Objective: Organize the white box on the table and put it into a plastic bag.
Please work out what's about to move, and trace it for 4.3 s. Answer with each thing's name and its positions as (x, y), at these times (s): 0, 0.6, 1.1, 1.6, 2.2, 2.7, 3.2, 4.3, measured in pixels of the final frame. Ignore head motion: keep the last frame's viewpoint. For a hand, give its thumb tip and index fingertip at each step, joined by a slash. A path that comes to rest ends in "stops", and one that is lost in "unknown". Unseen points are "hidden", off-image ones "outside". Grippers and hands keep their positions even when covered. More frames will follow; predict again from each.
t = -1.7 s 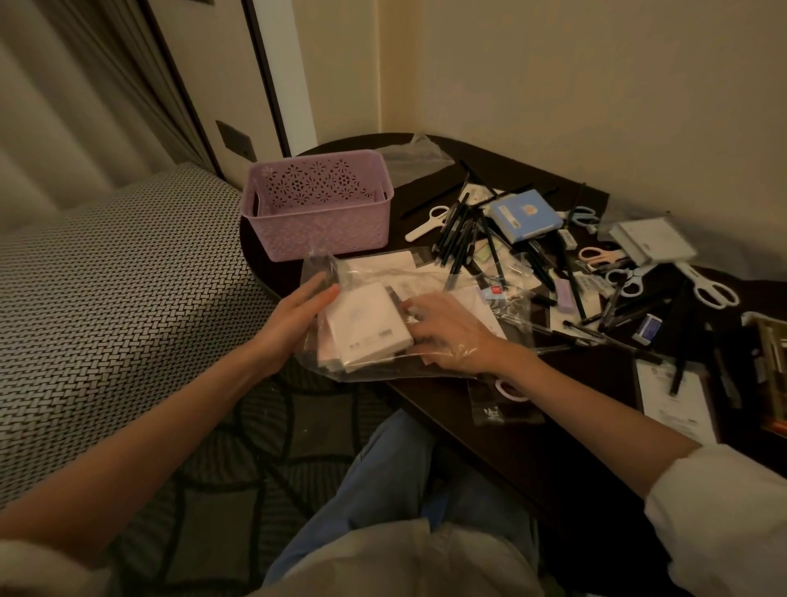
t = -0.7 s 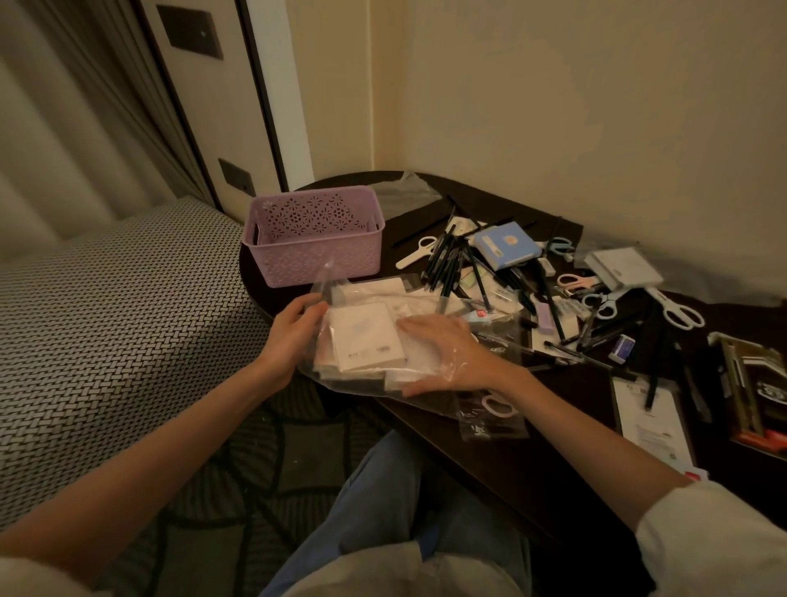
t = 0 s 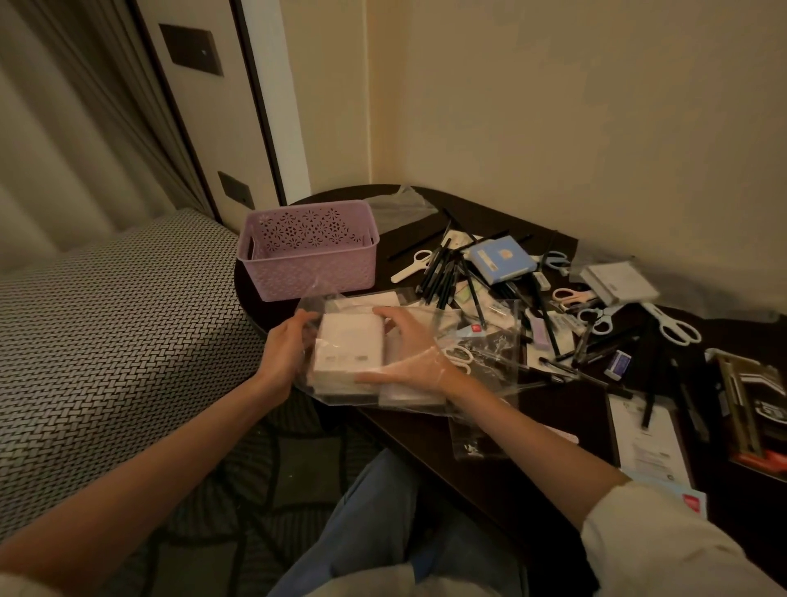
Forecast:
white box-shaped notepad stack: (348, 345) (355, 354) stops
blue box-shaped notepad: (500, 260) (500, 260) (500, 260) (490, 252) (479, 265) (497, 330) (483, 367) (424, 381)
left hand: (303, 308)/(324, 314) (326, 314)/(303, 288) (455, 290)/(455, 265) (436, 298)/(435, 276) (435, 250)/(438, 286) (474, 310)/(471, 314) (456, 361)/(430, 364) (461, 336)/(438, 349)
right hand: (357, 378)/(373, 311) (490, 359)/(470, 352) (526, 289)/(542, 266) (467, 274)/(507, 243) (468, 297)/(485, 244) (514, 326)/(498, 330) (492, 340)/(493, 352) (588, 297)/(586, 285)

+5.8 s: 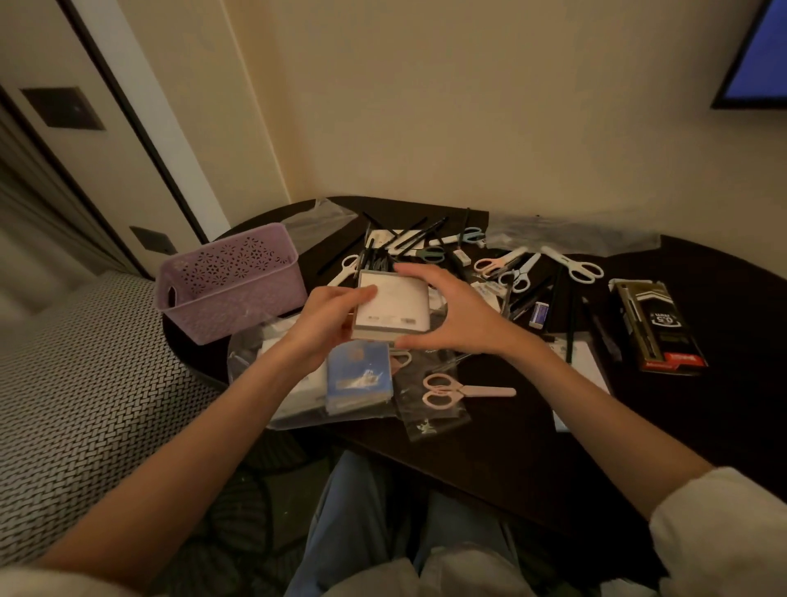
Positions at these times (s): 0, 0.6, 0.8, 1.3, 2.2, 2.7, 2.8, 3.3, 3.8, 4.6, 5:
large clear plastic bag: (338, 375) (337, 373) (338, 371) (338, 369) (341, 364) (338, 364) (339, 364) (335, 369) (341, 362) (350, 326) (348, 325)
white box-shaped notepad stack: (299, 388) (299, 388) (299, 388) (299, 388) (299, 388) (299, 388) (299, 388) (299, 388) (299, 388) (291, 349) (299, 350)
blue box-shaped notepad: (359, 372) (359, 372) (359, 372) (359, 372) hidden hidden hidden hidden hidden (370, 321) (371, 324)
white box with dark edge: (392, 305) (437, 345) (422, 354) (405, 344) (358, 365) (358, 365) (359, 364) (360, 364) (360, 364) (377, 357) (379, 357)
left hand: (377, 289)/(384, 301) (382, 329)/(361, 346) (370, 341)/(358, 352) (339, 339)/(339, 336) (331, 352)/(333, 335) (350, 402)/(348, 334) (352, 399)/(348, 334) (374, 399)/(366, 353) (255, 311)/(247, 321) (240, 270)/(255, 280) (238, 262)/(264, 278)
right hand: (396, 344)/(396, 269) (452, 331)/(440, 333) (437, 337)/(426, 338) (422, 327)/(413, 322) (382, 362)/(379, 338) (380, 342)/(372, 322) (381, 342)/(370, 324) (448, 305)/(459, 286) (422, 304)/(424, 307) (442, 254)/(427, 270) (453, 252)/(437, 260)

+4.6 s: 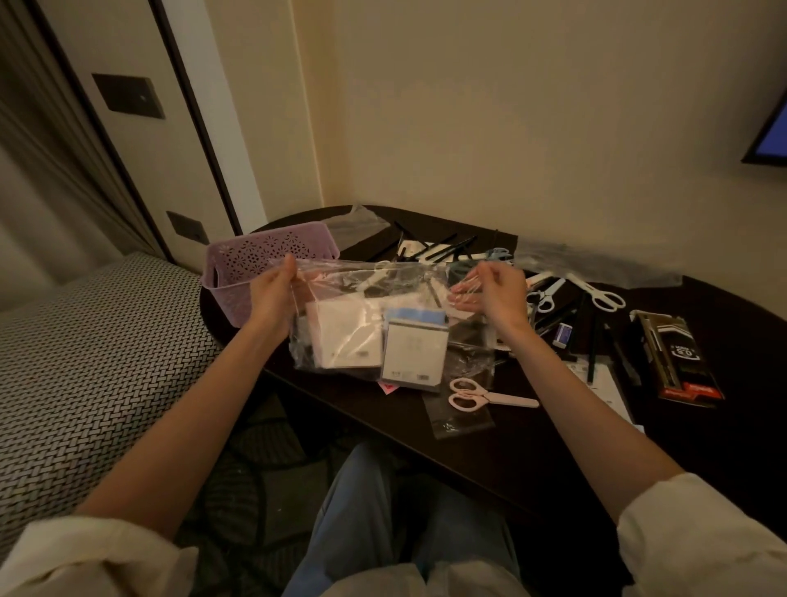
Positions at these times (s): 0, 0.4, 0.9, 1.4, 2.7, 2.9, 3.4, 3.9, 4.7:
large clear plastic bag: (391, 322) (393, 320) (390, 332) (389, 333) (418, 312) (418, 315) (417, 316) (417, 316) (416, 310)
white box-shaped notepad stack: (347, 332) (356, 333) (356, 353) (355, 355) (385, 317) (384, 319) (380, 320) (380, 322) (376, 315)
white box with dark edge: (414, 353) (418, 353) (420, 359) (420, 361) (445, 312) (444, 313) (436, 316) stops
left hand: (293, 260)/(306, 271) (299, 251)/(316, 269) (329, 289)/(328, 296) (393, 280)/(381, 250) (460, 281)/(460, 289) (462, 279)/(463, 288) (466, 277)/(465, 287) (465, 280)/(462, 289) (466, 275)/(462, 282)
right hand: (482, 266)/(466, 279) (496, 264)/(478, 271) (481, 308)/(490, 296) (483, 309)/(479, 303) (490, 302)/(500, 295) (441, 328)/(459, 316) (449, 348)/(446, 325) (455, 347)/(445, 328) (496, 320)/(498, 326)

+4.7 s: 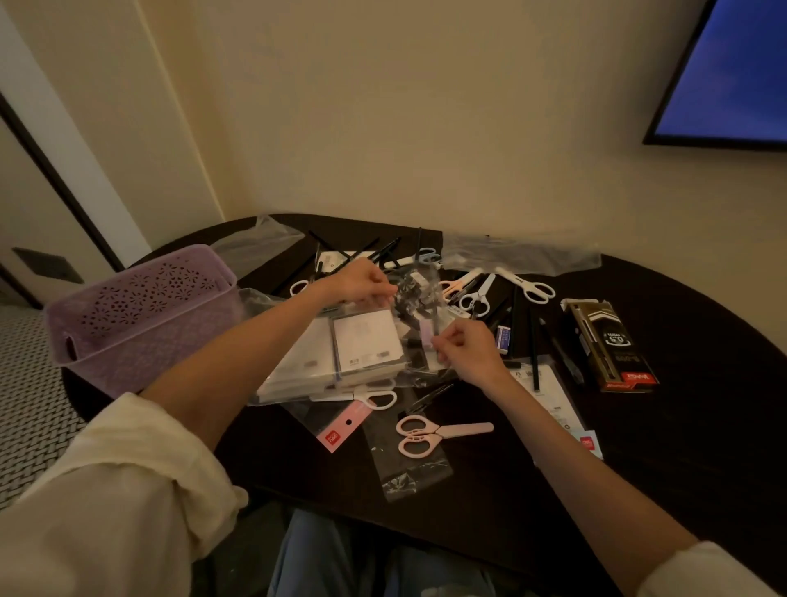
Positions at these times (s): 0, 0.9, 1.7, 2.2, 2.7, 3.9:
large clear plastic bag: (344, 340) (321, 345) (326, 344) (324, 341) (326, 342) (332, 340)
left hand: (395, 290)/(392, 297) (392, 259)/(387, 279) (387, 278)/(392, 282) (383, 284)/(369, 275) (374, 299)/(371, 302) (253, 294)/(238, 277)
right hand: (434, 339)/(437, 346) (385, 332)/(385, 336) (373, 340)/(383, 342) (380, 322)/(384, 322) (375, 327)/(387, 317) (370, 355)/(367, 329)

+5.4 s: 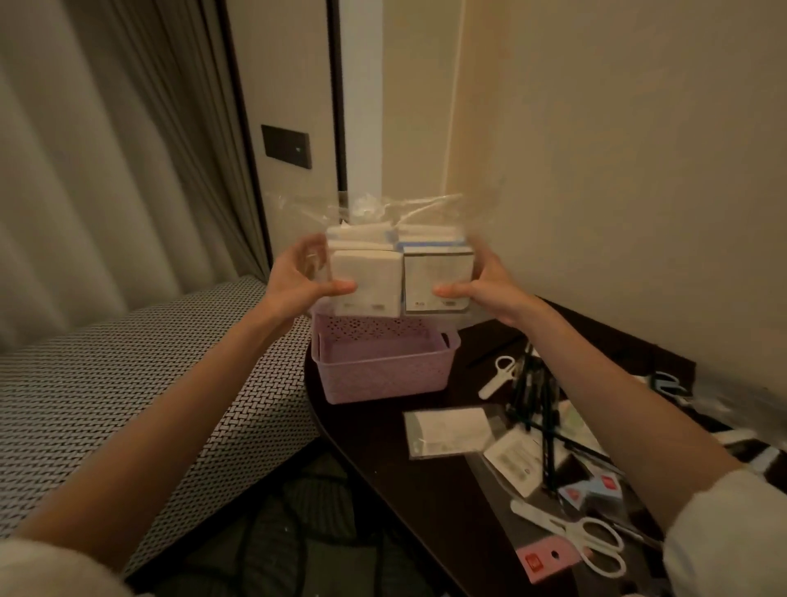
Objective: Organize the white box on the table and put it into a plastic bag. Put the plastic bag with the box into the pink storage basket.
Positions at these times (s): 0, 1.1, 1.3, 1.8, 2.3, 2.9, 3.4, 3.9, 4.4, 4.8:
large clear plastic bag: (396, 259) (388, 330) (387, 332) (385, 331) (387, 328) (382, 335) (369, 341) (368, 339) (368, 319) (368, 321)
white box-shaped notepad stack: (365, 282) (368, 348) stops
blue box-shaped notepad: (433, 244) (419, 331) (417, 333) hidden hidden hidden hidden hidden hidden hidden
white box with dark edge: (438, 281) (423, 343) (422, 345) (423, 342) (412, 360) stops
pink storage basket: (384, 353) (384, 353) (384, 353) (384, 353) (384, 353) (386, 365) (358, 370) (352, 372) (366, 359) (370, 363)
left hand: (354, 287)/(335, 243) (360, 359)/(348, 316) (354, 369)/(349, 319) (334, 332)/(338, 303) (332, 291)/(345, 302) (347, 324)/(347, 324) (341, 339)/(321, 351) (324, 338)/(311, 348) (350, 348)/(349, 341) (358, 364)/(366, 352)
right hand: (433, 291)/(445, 246) (433, 350)/(428, 319) (435, 352)/(434, 319) (450, 342)/(432, 321) (463, 291)/(459, 306) (425, 333)/(434, 331) (418, 328)/(404, 316) (384, 381)/(383, 372) (382, 333)/(428, 300) (389, 344)/(390, 314)

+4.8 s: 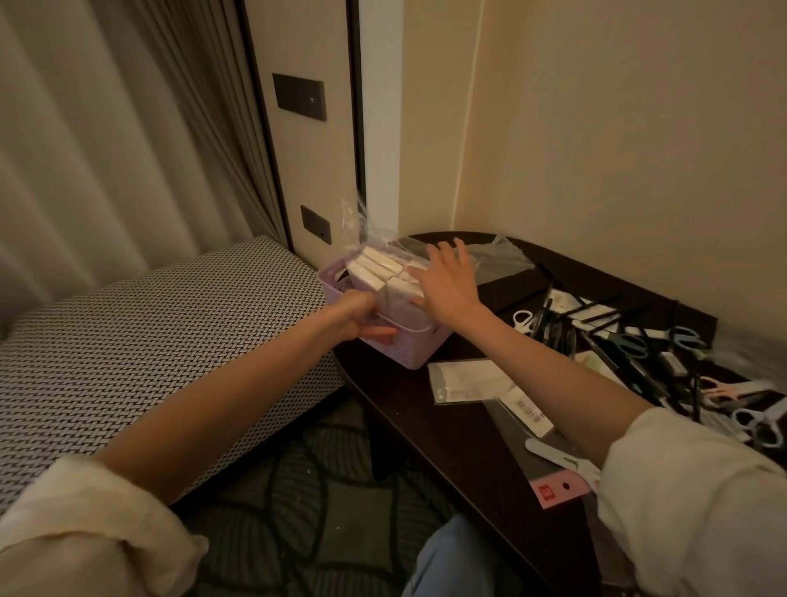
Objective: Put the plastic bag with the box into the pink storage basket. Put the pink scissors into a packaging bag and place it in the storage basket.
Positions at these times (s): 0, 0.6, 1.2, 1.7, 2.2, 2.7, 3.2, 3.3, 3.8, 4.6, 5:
pink scissors: hidden hidden (702, 577) (702, 577) (702, 577) (700, 577) (697, 573) (710, 563) (729, 475) (719, 486) outside
white scissors: (578, 465) (578, 465) (578, 465) (578, 465) (578, 465) (582, 470) (583, 470) (584, 469) (595, 432) stops
clear packaging bag with pink header: (534, 455) (534, 455) (534, 455) (534, 455) (534, 455) (534, 455) (534, 455) (534, 455) (534, 455) (544, 456) (581, 405)
left hand: (379, 314)/(387, 303) (380, 306)/(376, 317) (469, 314)/(466, 305) (550, 389)/(552, 375) (587, 386)/(591, 374) (592, 472)/(600, 448) (571, 467)/(580, 447) (570, 466)/(578, 447) (581, 428)/(584, 417) (535, 470)/(554, 460) (591, 397)/(601, 396)
right hand: (409, 295)/(409, 267) (425, 292)/(420, 260) (582, 325)/(583, 285) (700, 463)/(691, 433) (701, 462)/(692, 437) (664, 563)/(669, 534) (663, 565)/(669, 536) (669, 554)/(670, 528) (740, 460)/(770, 452) (741, 483)/(751, 466) outside

